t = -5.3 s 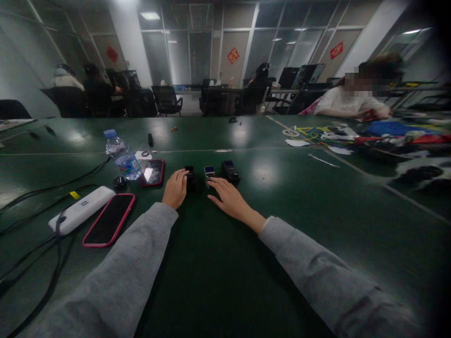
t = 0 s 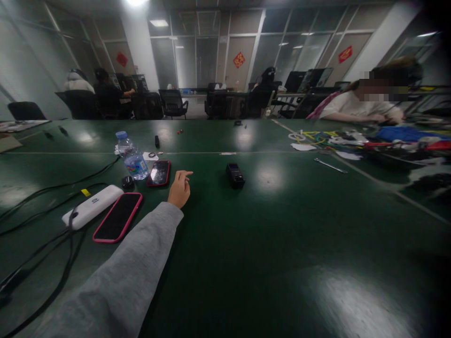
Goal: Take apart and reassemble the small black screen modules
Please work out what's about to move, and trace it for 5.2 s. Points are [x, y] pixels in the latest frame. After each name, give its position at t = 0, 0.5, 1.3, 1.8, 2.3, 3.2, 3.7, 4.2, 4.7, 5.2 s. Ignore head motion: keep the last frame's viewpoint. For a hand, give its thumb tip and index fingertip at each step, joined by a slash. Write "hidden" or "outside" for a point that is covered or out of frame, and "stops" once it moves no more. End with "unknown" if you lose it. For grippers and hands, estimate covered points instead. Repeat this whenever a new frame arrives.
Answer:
black module casing: hidden hidden [234, 208] [209, 185] [214, 187] [212, 185] stops
left hand: [185, 183]/[193, 173] [186, 183]/[194, 174] [195, 183]/[199, 179] [200, 181]/[201, 181] [204, 176]/[203, 176] stops

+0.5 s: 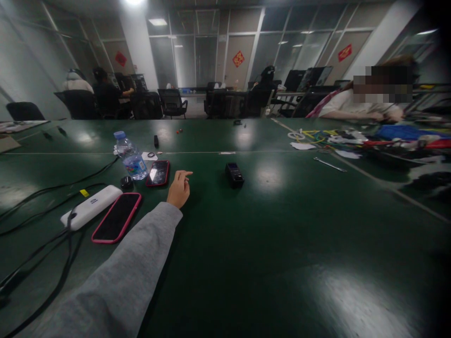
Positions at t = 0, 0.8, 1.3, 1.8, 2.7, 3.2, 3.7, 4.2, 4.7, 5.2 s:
black module casing: hidden [233, 208] [208, 185] [213, 187] [211, 185] stops
left hand: [185, 183]/[192, 173] [194, 183]/[198, 179] [199, 181]/[200, 181] [203, 176]/[202, 176] [205, 178]/[203, 178] stops

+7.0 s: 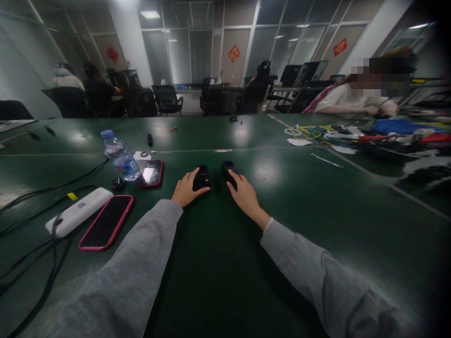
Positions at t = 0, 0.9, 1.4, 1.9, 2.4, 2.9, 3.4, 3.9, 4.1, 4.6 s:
black module casing: [203, 177] [202, 177] [202, 178] [202, 178] [202, 178] [204, 178] [204, 172] [182, 175] [184, 177] [184, 172]
black module casing: [230, 172] [249, 169] [255, 169] [248, 159] [231, 173] stops
left hand: [208, 188]/[198, 168] [207, 188]/[198, 168] [207, 188]/[198, 168] [208, 188]/[198, 168] [208, 188]/[198, 168] [216, 191]/[203, 168] [214, 184]/[205, 165] [190, 184]/[181, 167] [192, 184]/[185, 169] [202, 192]/[207, 184]
right hand: [230, 183]/[230, 170] [248, 178]/[251, 167] [255, 177]/[258, 167] [247, 171]/[251, 159] [231, 182]/[233, 170] stops

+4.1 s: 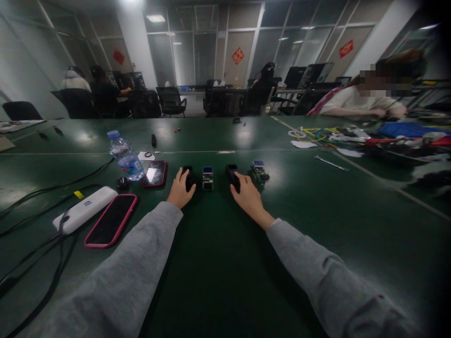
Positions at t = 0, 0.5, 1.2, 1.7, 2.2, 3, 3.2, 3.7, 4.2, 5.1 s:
left hand: [195, 185]/[189, 170] [205, 192]/[210, 184] [205, 192]/[209, 181] [201, 187]/[204, 179] [198, 184]/[200, 177] stops
right hand: [233, 186]/[236, 173] [233, 186]/[236, 173] [232, 183]/[236, 173] [259, 176]/[264, 169] [257, 176]/[261, 169] [234, 185]/[232, 174] [235, 186]/[231, 174] [234, 185]/[231, 174] [257, 176]/[261, 169] [253, 180]/[258, 172]

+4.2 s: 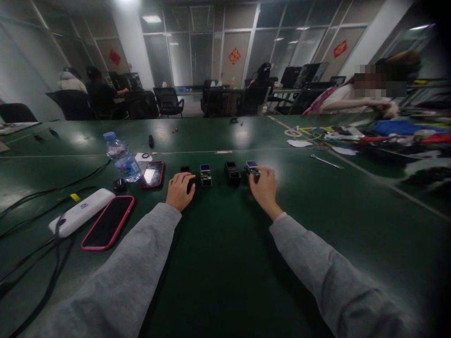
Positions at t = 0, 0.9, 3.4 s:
right hand: [253, 175]/[258, 168] [250, 180]/[255, 172] [317, 194]/[323, 174]

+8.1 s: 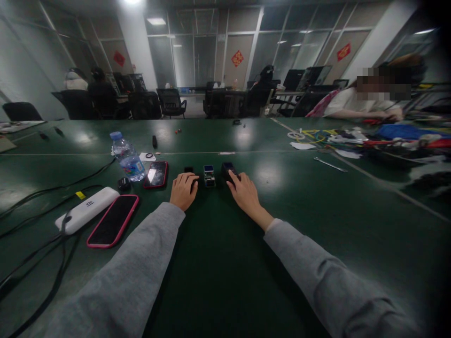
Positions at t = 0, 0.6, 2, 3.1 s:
circuit board with small screen: [209, 176] [209, 176] [216, 183] [218, 184]
right hand: [230, 182]/[230, 171] [211, 198]/[207, 181] [214, 196]/[217, 186] [217, 193]/[220, 183]

